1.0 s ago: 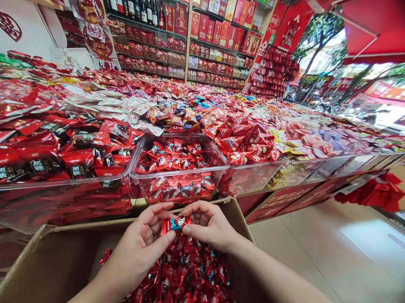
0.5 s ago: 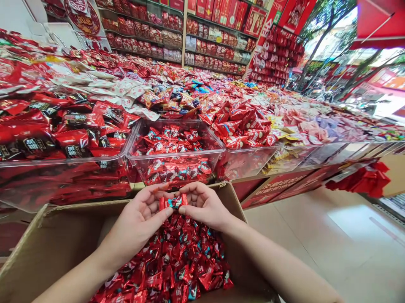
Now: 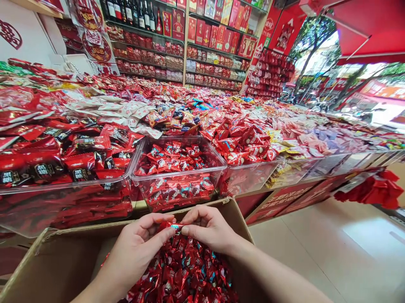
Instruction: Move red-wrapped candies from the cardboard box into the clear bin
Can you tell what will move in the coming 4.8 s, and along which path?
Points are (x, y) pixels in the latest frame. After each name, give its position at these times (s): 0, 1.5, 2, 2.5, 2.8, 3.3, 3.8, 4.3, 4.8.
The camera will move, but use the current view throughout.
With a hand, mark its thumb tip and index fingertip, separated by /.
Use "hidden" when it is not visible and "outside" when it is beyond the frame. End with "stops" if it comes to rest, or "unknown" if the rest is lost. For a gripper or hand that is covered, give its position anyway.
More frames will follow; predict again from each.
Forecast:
right hand: (182, 232)/(186, 227) (157, 143)/(159, 143) (196, 285)/(194, 281) (191, 289)/(189, 280) (181, 246)/(185, 234) (188, 234)/(187, 225) (188, 232)/(192, 228) (185, 242)/(189, 231) (192, 241)/(194, 232)

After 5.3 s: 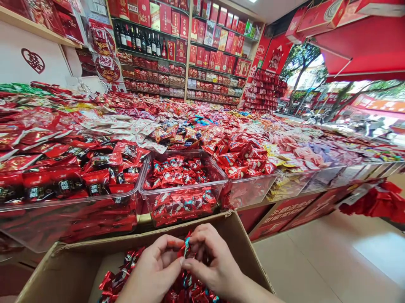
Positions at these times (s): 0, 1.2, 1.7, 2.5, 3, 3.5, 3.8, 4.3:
left hand: (189, 256)/(184, 247) (181, 292)/(190, 287) unknown
right hand: (187, 265)/(191, 246) (191, 177)/(193, 174) (200, 302)/(199, 298) (186, 263)/(187, 257) (187, 264)/(189, 244) (193, 262)/(185, 259) (194, 173)/(192, 174) (195, 176)/(194, 175)

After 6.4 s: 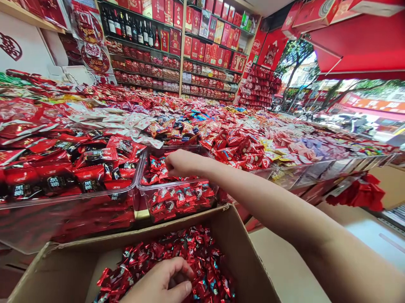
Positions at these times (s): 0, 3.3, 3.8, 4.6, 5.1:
red-wrapped candy: hidden hidden (178, 227) (178, 236) (180, 218)
right hand: (172, 173)/(171, 173) (221, 271)/(211, 266) (224, 224)/(213, 202) (184, 241)/(182, 235) (201, 220)/(192, 223)

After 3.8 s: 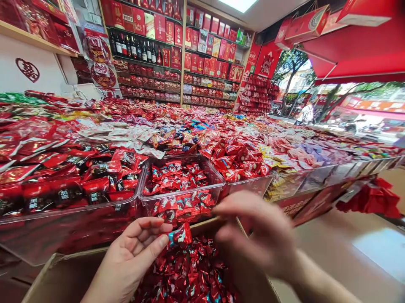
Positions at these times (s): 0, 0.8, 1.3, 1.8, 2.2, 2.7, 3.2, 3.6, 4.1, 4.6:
red-wrapped candy: (178, 237) (179, 245) (180, 227) hidden hidden hidden hidden hidden hidden hidden
red-wrapped candy: hidden hidden hidden hidden hidden hidden hidden (176, 255) (186, 252) (182, 244)
left hand: (169, 233)/(162, 223) (178, 242)/(179, 236) (164, 233)/(168, 224) (179, 247)/(178, 239) (182, 261)/(187, 263) unknown
right hand: (220, 233)/(209, 211) (184, 250)/(183, 245) (199, 228)/(191, 232) (187, 169)/(187, 169) (183, 174)/(185, 173) (212, 293)/(208, 282) (206, 285)/(205, 279) (187, 255)/(189, 256) (186, 263)/(189, 251) (188, 256)/(191, 233)

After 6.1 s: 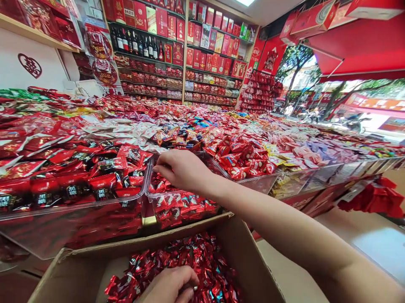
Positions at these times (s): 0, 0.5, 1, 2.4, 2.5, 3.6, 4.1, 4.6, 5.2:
red-wrapped candy: hidden hidden hidden (191, 241) (197, 235) hidden hidden hidden hidden
right hand: (156, 171)/(160, 175) (221, 285)/(204, 251) (214, 262)/(205, 258) (199, 245)/(198, 238) (210, 229)/(206, 229) unknown

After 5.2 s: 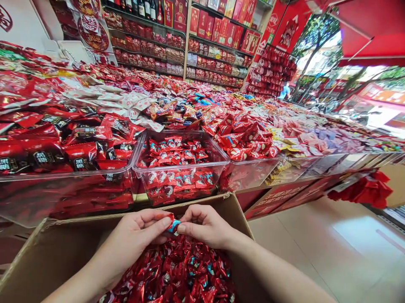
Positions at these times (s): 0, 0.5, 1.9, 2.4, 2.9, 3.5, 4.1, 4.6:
red-wrapped candy: hidden hidden hidden hidden hidden (171, 230) (176, 225) (176, 224)
left hand: (174, 221)/(174, 218) (176, 224)/(178, 231) unknown
right hand: (178, 229)/(183, 228) (175, 244)/(174, 225) (129, 133)/(138, 141) (183, 253)/(176, 238) (176, 254)/(178, 247) (172, 256)/(173, 229) (173, 242)/(175, 224) (176, 233)/(176, 223)

